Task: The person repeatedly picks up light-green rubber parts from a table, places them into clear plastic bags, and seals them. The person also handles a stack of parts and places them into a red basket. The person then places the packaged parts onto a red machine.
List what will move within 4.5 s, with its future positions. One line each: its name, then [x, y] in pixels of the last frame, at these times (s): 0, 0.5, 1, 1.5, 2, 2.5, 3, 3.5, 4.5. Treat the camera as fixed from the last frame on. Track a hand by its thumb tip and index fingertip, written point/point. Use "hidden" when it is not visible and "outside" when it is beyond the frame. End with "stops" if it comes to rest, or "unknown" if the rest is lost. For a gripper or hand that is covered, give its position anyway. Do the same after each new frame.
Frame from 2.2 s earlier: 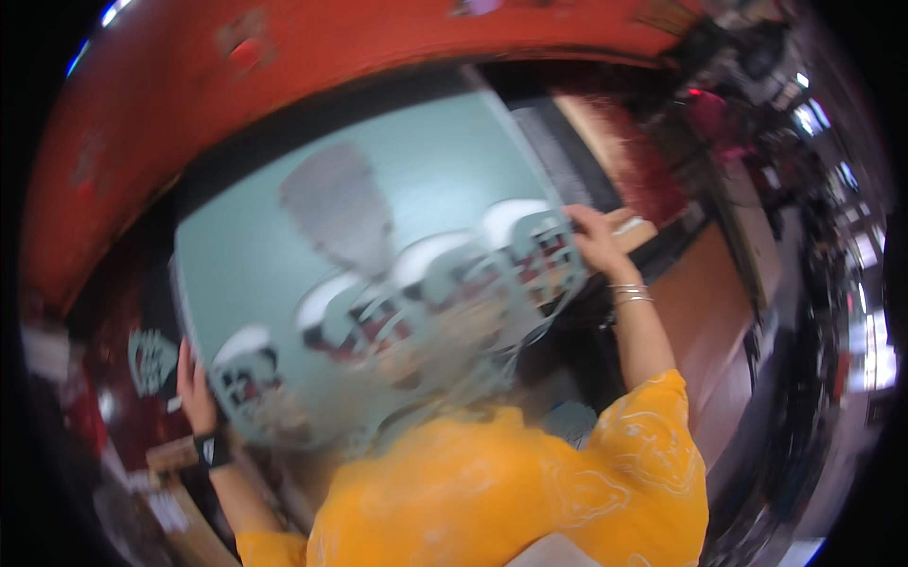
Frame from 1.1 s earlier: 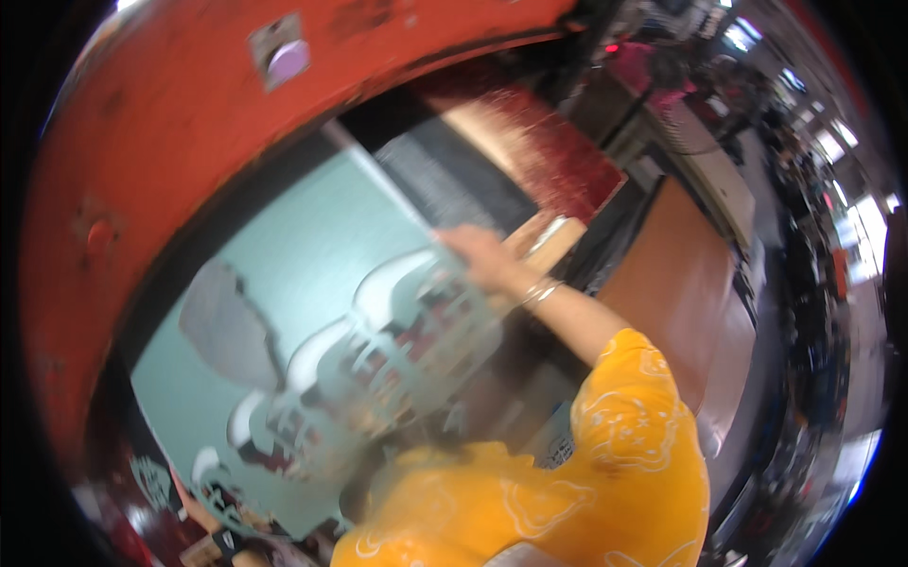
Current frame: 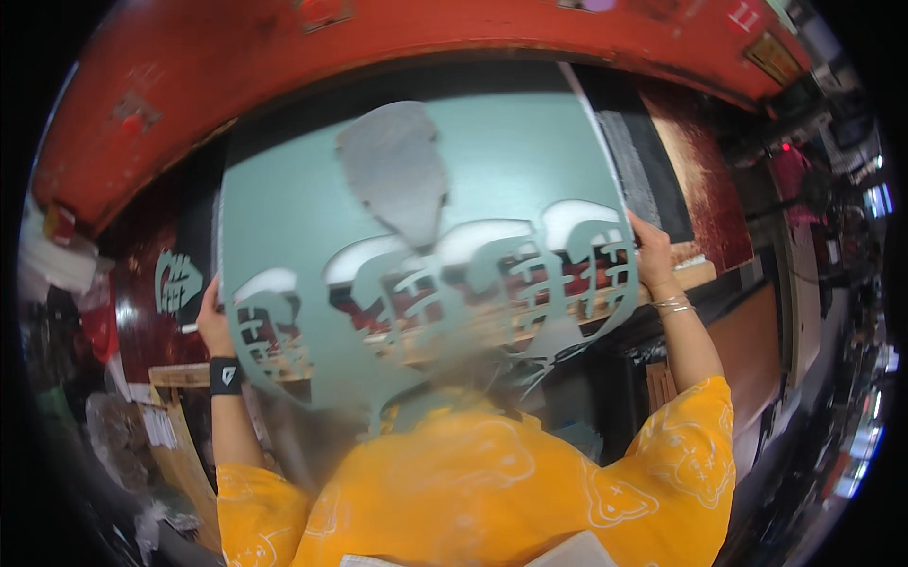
light-green rubber sheet: [461, 220] [330, 244] [169, 295] [147, 267] [147, 267] [147, 267] [232, 281] [299, 340] [326, 358]
grey metal cutting die: [394, 170] [394, 170] [394, 170] [392, 160] [311, 171] [338, 189] [332, 235] stops
sliding press table with wooden rail: [191, 340] [191, 340] [191, 340] [191, 340] [191, 340] [191, 340] [215, 345] [215, 344] [238, 396]
left hand: [238, 298]/[217, 273] [261, 300]/[232, 270] [232, 281]/[225, 250] [273, 280]/[269, 254] [279, 295]/[272, 280] [277, 302]/[270, 286] [287, 356]/[284, 343] [294, 335]/[292, 331] [313, 401]/[313, 397]
right hand: [616, 241]/[624, 203] [642, 244]/[643, 214] [449, 179]/[459, 113] [364, 209]/[371, 154] [267, 220]/[263, 174] [277, 247]/[264, 197] [629, 92]/[673, 89] [568, 225]/[601, 194] [371, 356]/[373, 315]

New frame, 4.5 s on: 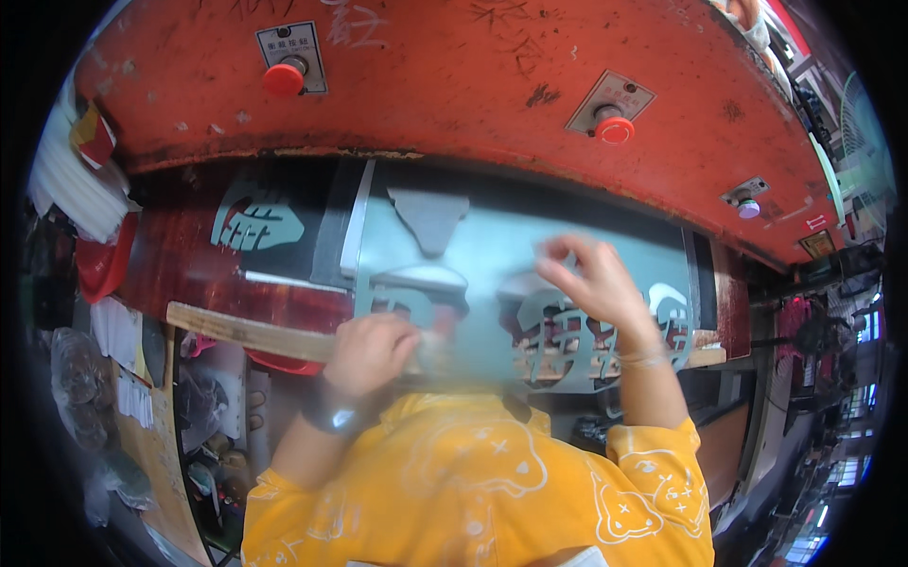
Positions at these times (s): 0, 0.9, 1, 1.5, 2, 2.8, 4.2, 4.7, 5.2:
light-green rubber sheet: [490, 269] [472, 328] [472, 328] [487, 306] [516, 251] [522, 247] [528, 321] [562, 249] [599, 244]
grey metal cutting die: [428, 217] [520, 249] [518, 249] [514, 248] [514, 248] [514, 248] [594, 265] [585, 228] [586, 239]
sliding press table with wooden rail: [291, 305] [290, 390] [290, 390] [292, 344] [310, 238] [324, 252] [311, 381] [309, 266] [323, 218]
left hand: [411, 329]/[411, 325] [433, 324]/[405, 276] [433, 324]/[405, 276] [463, 359]/[469, 339] [488, 266]/[483, 243] [485, 282]/[480, 254] [466, 298]/[468, 272] [529, 315]/[528, 308] [540, 286]/[527, 282]
right hand: [531, 282]/[536, 250] [495, 323]/[505, 279] [493, 322]/[503, 279] [674, 216]/[710, 206] [701, 226]/[728, 220] [577, 326]/[595, 278] [587, 314]/[598, 277] [747, 184]/[773, 195] [605, 307]/[606, 282]

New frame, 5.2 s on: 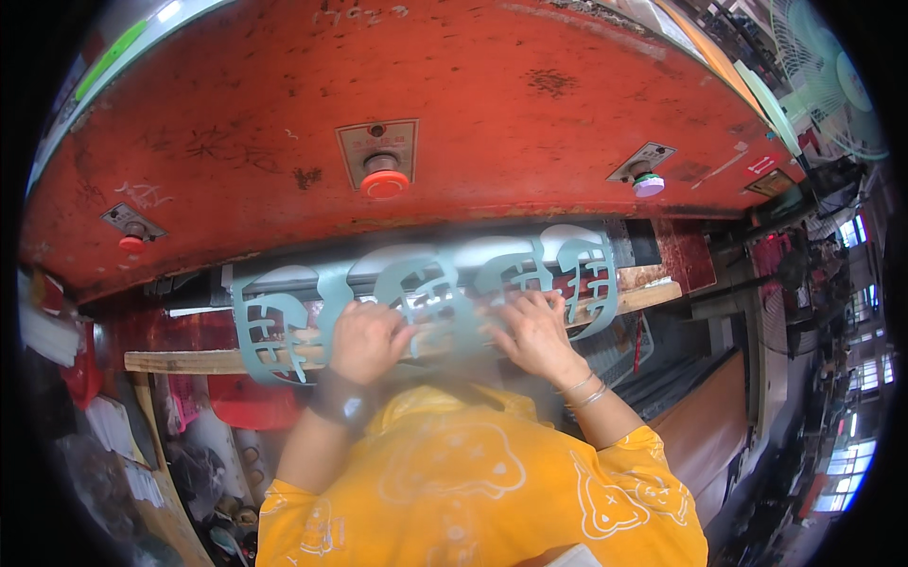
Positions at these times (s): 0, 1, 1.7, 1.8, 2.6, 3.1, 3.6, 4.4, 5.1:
light-green rubber sheet: [440, 291] [445, 414] [445, 414] [445, 414] [492, 495] [511, 484] [498, 487] [504, 487] [529, 544]
grey metal cutting die: [453, 271] [459, 296] [550, 298] [551, 294] hidden hidden [553, 398] [642, 433] [653, 428]
sliding press table with wooden rail: [199, 336] [236, 468] [236, 468] [236, 468] [252, 510] [272, 538] outside outside outside
left hand: [411, 333]/[397, 332] [430, 396]/[400, 338] [437, 408]/[396, 346] [435, 405]/[393, 343] [439, 456]/[427, 457] [431, 457]/[417, 463] [444, 502]/[428, 502] [300, 542]/[275, 530] [299, 558]/[288, 547]
right hand: [494, 334]/[490, 307] [435, 358]/[450, 303] [541, 343]/[552, 301] [535, 346]/[541, 308] [625, 389]/[647, 357] [526, 452]/[546, 420] [561, 450]/[570, 424] [636, 462]/[644, 423] [616, 486]/[623, 463]

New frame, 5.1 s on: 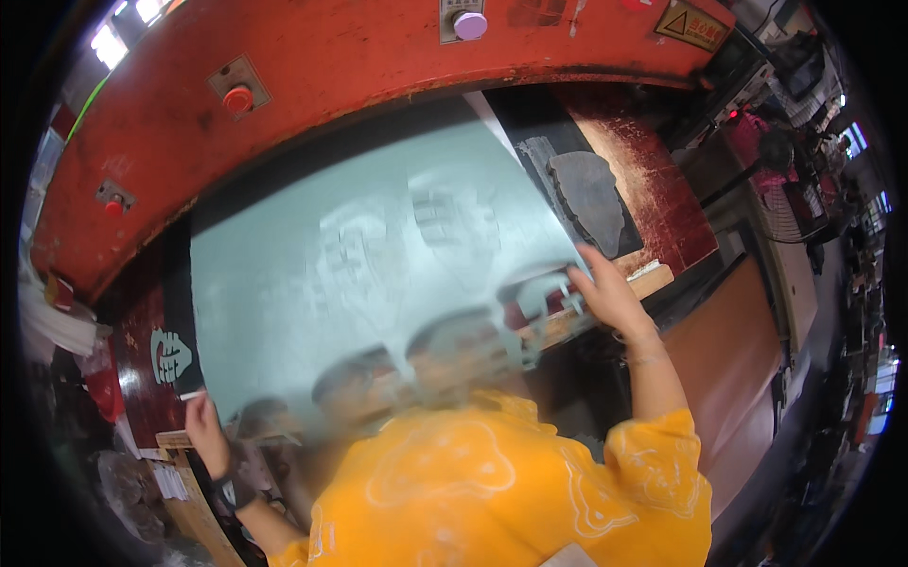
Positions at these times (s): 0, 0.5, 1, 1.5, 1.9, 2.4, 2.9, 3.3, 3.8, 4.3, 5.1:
light-green rubber sheet: [383, 269] [416, 233] [416, 233] [386, 279] [372, 271] [362, 210] [362, 210] [357, 334] [355, 333] [342, 295] [337, 284]
light-green slotted rubber cutouts: [454, 227] [454, 227] [463, 218] [348, 105] hidden hidden hidden hidden hidden hidden hidden
light-green slotted rubber cutouts: [359, 255] [359, 255] [359, 255] [359, 255] [359, 255] [369, 267] [344, 245] [350, 242] [368, 251] [196, 145] hidden
left hand: [208, 399]/[204, 389] [469, 320]/[498, 299] [435, 185]/[459, 189] [278, 72]/[302, 58] [389, 349]/[420, 327] [344, 232]/[370, 249] [345, 255]/[364, 251] [305, 199]/[331, 199] [308, 199]/[334, 199] [134, 122]/[156, 109] [328, 371]/[328, 352]
right hand: [566, 280]/[571, 257] [525, 250]/[521, 228] [469, 239]/[484, 221] [515, 245]/[521, 253] [516, 244]/[523, 253] [470, 261]/[480, 252] [359, 284]/[390, 270] [375, 327]/[394, 321] [352, 298]/[375, 301] [376, 342]/[389, 328] [376, 347]/[373, 331]

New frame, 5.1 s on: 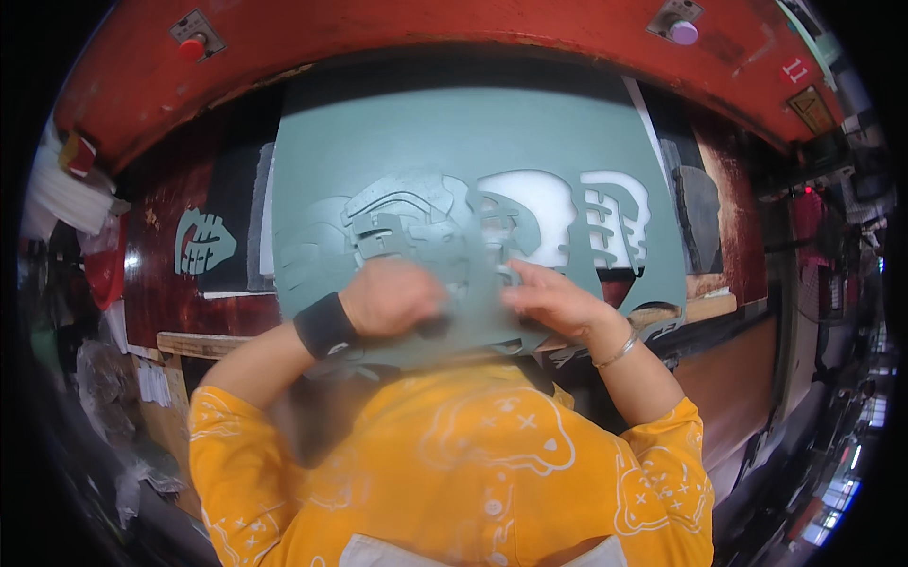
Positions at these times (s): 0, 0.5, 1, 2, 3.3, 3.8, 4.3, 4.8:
light-green rubber sheet: [468, 213] [452, 157] [445, 214] [394, 196] [418, 186] [455, 195] [477, 212] [468, 228]
light-green slotted rubber cutouts: [404, 227] [389, 203] [347, 130] hidden hidden hidden hidden hidden
light-green slotted rubber cutouts: [312, 255] [312, 255] [312, 255] [308, 254] [143, 224] [198, 244] stops
left hand: [430, 306]/[439, 285] [338, 175]/[375, 168] [296, 80]/[330, 79] [317, 262]/[326, 240] [167, 191]/[160, 181] [294, 275]/[278, 248] [310, 266]/[287, 232] [322, 263]/[301, 230]
right hand: [503, 294]/[484, 273] [389, 225]/[430, 204] [430, 258]/[438, 260] [377, 349]/[382, 345] [496, 264]/[498, 254] [681, 262]/[695, 242] [697, 286]/[701, 272] [692, 232]/[701, 202]

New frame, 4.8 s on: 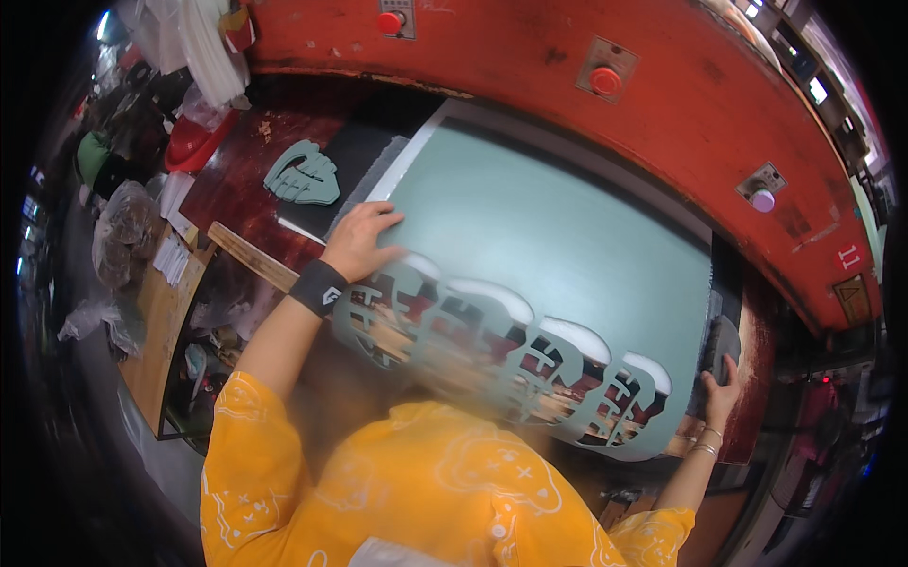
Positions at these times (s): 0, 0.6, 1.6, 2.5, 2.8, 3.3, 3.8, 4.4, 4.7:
light-green rubber sheet: [532, 283] [529, 221] [491, 236] [503, 311] [495, 319] [515, 349] [515, 349] [515, 349] [489, 337]
grey metal cutting die: [724, 352] [488, 205] [449, 201] hidden hidden [414, 265] [430, 303] [493, 305] [503, 290]
sliding press table with wooden rail: [291, 248] [291, 248] [300, 237] [309, 227] [309, 231] [263, 335] [263, 335] [263, 335] [293, 286]
left hand: [400, 251]/[398, 216] [409, 260]/[407, 226] [400, 275]/[401, 250] [432, 301]/[425, 294] [432, 301]/[427, 295] [373, 323]/[373, 282] [380, 354]/[354, 287] [387, 316]/[375, 267] [423, 380]/[424, 374]
right hand: [706, 377]/[726, 354] [485, 263]/[500, 226] [553, 215]/[578, 181] [507, 374]/[537, 336] [503, 369]/[538, 337] [401, 300]/[429, 247] [415, 362]/[446, 309] [479, 348]/[499, 313] [767, 321]/[799, 346]

